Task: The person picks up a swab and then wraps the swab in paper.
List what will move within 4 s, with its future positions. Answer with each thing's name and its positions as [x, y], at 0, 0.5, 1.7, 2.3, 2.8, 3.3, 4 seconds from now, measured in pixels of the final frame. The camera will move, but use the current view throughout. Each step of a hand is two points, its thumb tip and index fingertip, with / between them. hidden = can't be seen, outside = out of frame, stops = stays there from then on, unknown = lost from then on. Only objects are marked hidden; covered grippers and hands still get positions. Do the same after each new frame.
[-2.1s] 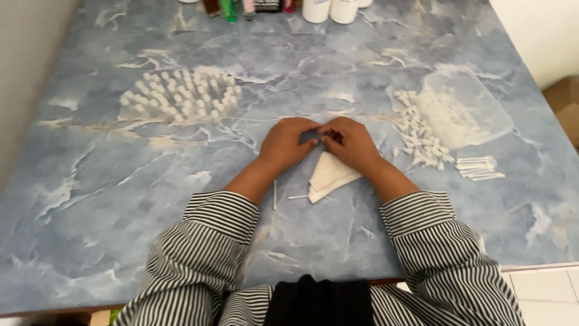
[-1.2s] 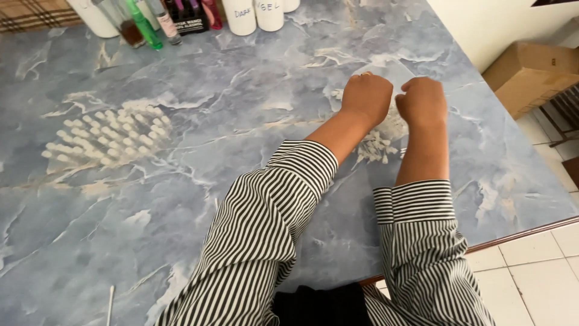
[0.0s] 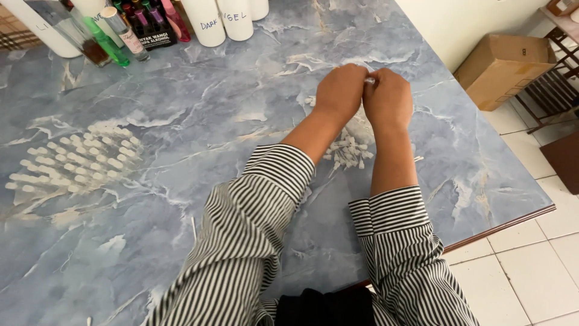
small clear plastic piece with thin stem: [370, 81] [273, 119] [219, 148] [215, 146] stops
left hand: [358, 87]/[360, 90] [272, 125]/[269, 122] [220, 154]/[216, 138] [214, 153]/[207, 135] [217, 154]/[215, 140] [213, 153]/[210, 139] [213, 153]/[206, 139]
right hand: [368, 86]/[368, 82] [271, 120]/[273, 115] [225, 147]/[217, 137] [227, 143]/[221, 134] [220, 147]/[216, 137] [213, 152]/[210, 142] [218, 146]/[215, 138]

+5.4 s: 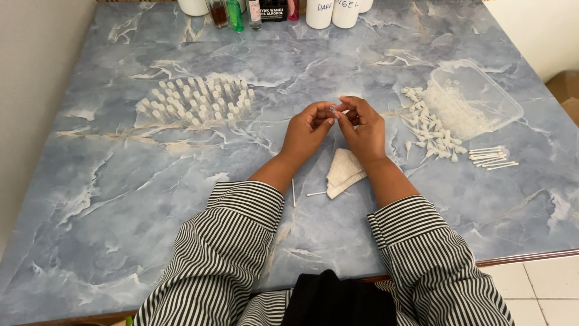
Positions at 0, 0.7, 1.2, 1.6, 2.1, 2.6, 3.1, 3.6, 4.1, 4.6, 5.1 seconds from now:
left hand: [332, 120]/[333, 105] [333, 118]/[333, 104] [333, 119]/[332, 102] [325, 115]/[320, 94] [330, 117]/[330, 100] [333, 117]/[332, 101] [332, 117]/[331, 103] [331, 118]/[331, 105] [327, 113]/[327, 100] stops
right hand: [337, 112]/[340, 100] [334, 114]/[337, 101] [335, 112]/[336, 103] [342, 110]/[339, 97] [342, 106]/[344, 104] [340, 110]/[341, 104] [334, 112]/[337, 106] [335, 113]/[336, 108] [322, 127]/[325, 121] [315, 142]/[318, 141] [355, 148]/[348, 140]

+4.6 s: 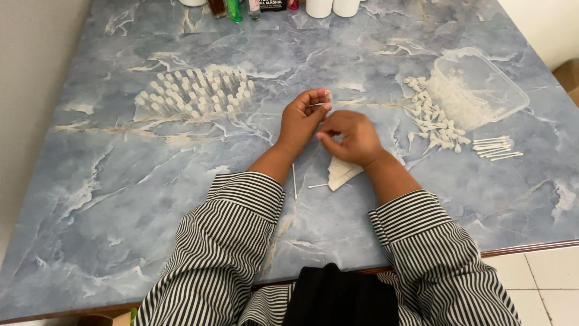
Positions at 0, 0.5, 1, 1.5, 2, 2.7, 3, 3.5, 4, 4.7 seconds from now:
folded white paper tissue: [343, 172] [343, 172] [343, 172] [343, 172] [343, 172] [343, 172] [343, 172] [351, 164] [359, 160] [338, 114]
white cotton swab: [295, 181] [295, 181] [295, 181] [295, 181] [303, 169] [338, 96] [325, 136] [311, 168] stops
white cotton swab: [318, 186] [318, 186] [318, 186] [318, 186] [318, 186] [318, 186] [318, 186] [318, 186] [333, 185] [341, 177]
left hand: [329, 105]/[327, 91] [330, 105]/[329, 91] [328, 104]/[327, 90] [329, 105]/[328, 91] [325, 103]/[323, 88] [325, 101]/[322, 88] [319, 98]/[317, 86] [322, 99]/[320, 87] [321, 100]/[320, 87] [335, 110]/[332, 94]
right hand: [315, 134]/[318, 133] [356, 140]/[348, 131] [327, 148]/[324, 137] [304, 178]/[294, 171] [308, 162]/[307, 160] [347, 103]/[346, 96] [333, 134]/[329, 131] [342, 156]/[335, 142] [357, 145]/[349, 141] [347, 104]/[353, 82]

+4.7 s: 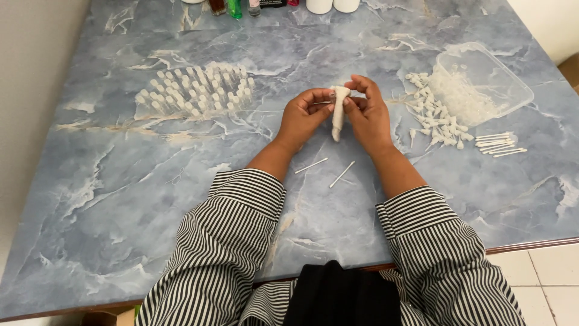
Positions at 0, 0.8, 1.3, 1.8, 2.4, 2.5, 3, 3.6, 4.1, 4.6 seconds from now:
folded white paper tissue: [338, 110] [338, 113] [338, 118] [345, 114] [348, 108] [351, 106] [344, 99] stops
right hand: [348, 100]/[354, 77] [341, 101]/[347, 97] [337, 102]/[335, 88] [346, 97]/[352, 94] [342, 100]/[341, 87] [347, 98]/[347, 85] [338, 105]/[338, 93] [337, 105]/[337, 93] [344, 100]/[345, 89] [342, 103]/[344, 90]

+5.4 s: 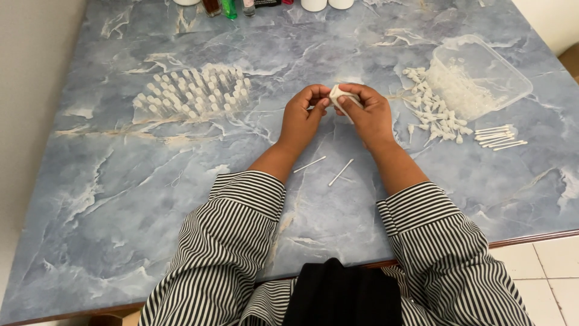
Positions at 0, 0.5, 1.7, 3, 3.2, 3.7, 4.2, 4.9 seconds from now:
folded white paper tissue: [340, 99] [338, 97] [342, 104] [338, 124] stops
white cotton swab: [309, 164] [309, 164] [309, 164] [335, 94] [339, 94] [337, 95] [338, 96] [335, 100]
right hand: [341, 97]/[342, 84] [337, 100]/[338, 87] [338, 100]/[340, 90] [342, 101]/[342, 98] [349, 97]/[347, 96] [353, 93]/[349, 96] [355, 91]/[351, 95] [347, 98]/[348, 99]

